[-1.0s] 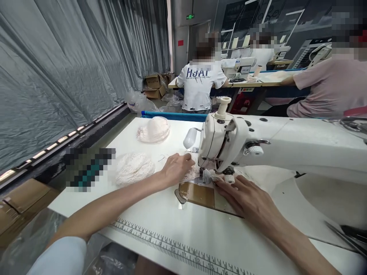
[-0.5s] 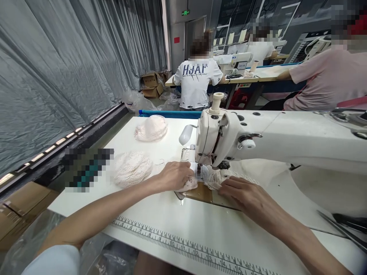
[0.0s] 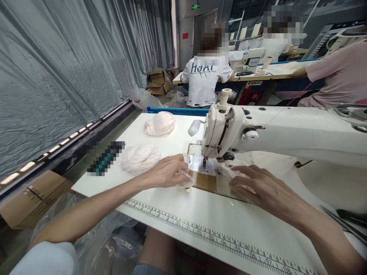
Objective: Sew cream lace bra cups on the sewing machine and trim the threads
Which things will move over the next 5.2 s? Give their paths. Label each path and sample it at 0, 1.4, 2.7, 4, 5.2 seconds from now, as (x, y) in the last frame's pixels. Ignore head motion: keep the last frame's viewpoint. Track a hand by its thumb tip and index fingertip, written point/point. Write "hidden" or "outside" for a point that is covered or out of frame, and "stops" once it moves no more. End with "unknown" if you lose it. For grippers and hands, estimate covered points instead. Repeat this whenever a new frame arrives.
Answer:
cream lace bra cup: (187, 180) outside hidden outside outside
left hand: (188, 177)/(185, 178) outside outside outside outside

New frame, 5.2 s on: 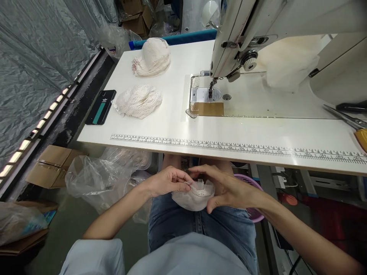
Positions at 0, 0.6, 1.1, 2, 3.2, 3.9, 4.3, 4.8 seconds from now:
left hand: (194, 190)/(196, 188) (196, 193)/(196, 190) (194, 199)/(192, 194) (190, 198)/(189, 196) (193, 200)/(192, 197) (190, 192)/(191, 191) (192, 195)/(192, 191) (195, 190)/(193, 190)
right hand: (207, 209)/(193, 174) (201, 189)/(203, 194) (199, 193)/(205, 196) (208, 199)/(206, 201) (199, 197)/(202, 202) (200, 197)/(202, 201) (204, 198)/(206, 201) (200, 196)/(204, 198)

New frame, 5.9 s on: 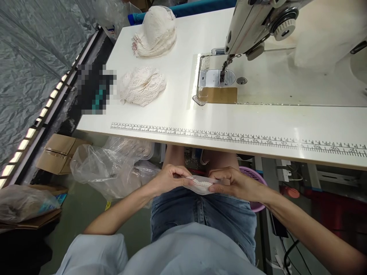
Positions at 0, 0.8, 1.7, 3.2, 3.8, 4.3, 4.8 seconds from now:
cream lace bra cup: (201, 186) (201, 175) (202, 183) (200, 188) stops
left hand: (196, 182)/(194, 182) (197, 176)/(196, 157) (197, 186)/(199, 187) (194, 195)/(196, 189) (193, 192)/(192, 191) (201, 193)/(199, 190) (200, 192)/(200, 188)
right hand: (208, 189)/(211, 191) (208, 171)/(203, 172) (208, 182)/(206, 182) (201, 189)/(203, 191) (203, 191)/(206, 193) (202, 193)/(203, 193) (202, 189)/(205, 193)

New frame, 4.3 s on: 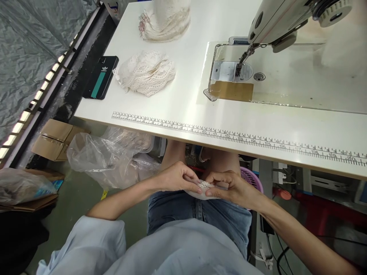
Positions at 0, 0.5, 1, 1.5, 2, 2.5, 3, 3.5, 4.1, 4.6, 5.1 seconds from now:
cream lace bra cup: (202, 190) (202, 189) (204, 192) (207, 194) (244, 204) (231, 195) (220, 194) (212, 189) stops
scissors with red and yellow handles: hidden hidden hidden hidden outside outside (283, 218) (260, 206) (257, 204) stops
left hand: (204, 193)/(201, 190) (203, 192)/(202, 187) (210, 193)/(206, 189) (217, 192)/(211, 190) (257, 207)/(238, 198) (244, 197)/(238, 189) (226, 195)/(226, 188) (220, 188)/(221, 183) (220, 190)/(222, 182) stops
right hand: (205, 193)/(205, 193) (206, 189)/(207, 193) (208, 190)/(212, 193) (214, 191)/(216, 196) (258, 201)/(265, 206) unknown

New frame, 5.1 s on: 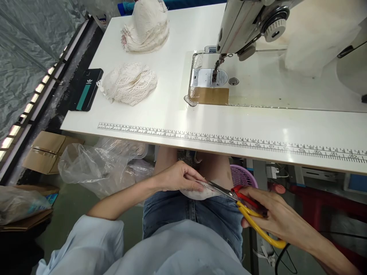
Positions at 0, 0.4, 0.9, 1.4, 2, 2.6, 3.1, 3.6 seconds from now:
cream lace bra cup: (199, 192) (199, 192) (199, 191) (200, 191) (199, 192) (200, 191) (198, 187) (188, 190)
scissors with red and yellow handles: (239, 200) (236, 200) (235, 198) (236, 199) (233, 197) (275, 174) (350, 132) (350, 132)
left hand: (206, 192)/(208, 184) (205, 193)/(207, 186) (206, 192)/(206, 185) (206, 191)/(207, 185) (207, 192)/(208, 186) (206, 191)/(207, 184) (205, 186)/(207, 183) (192, 190)/(196, 185)

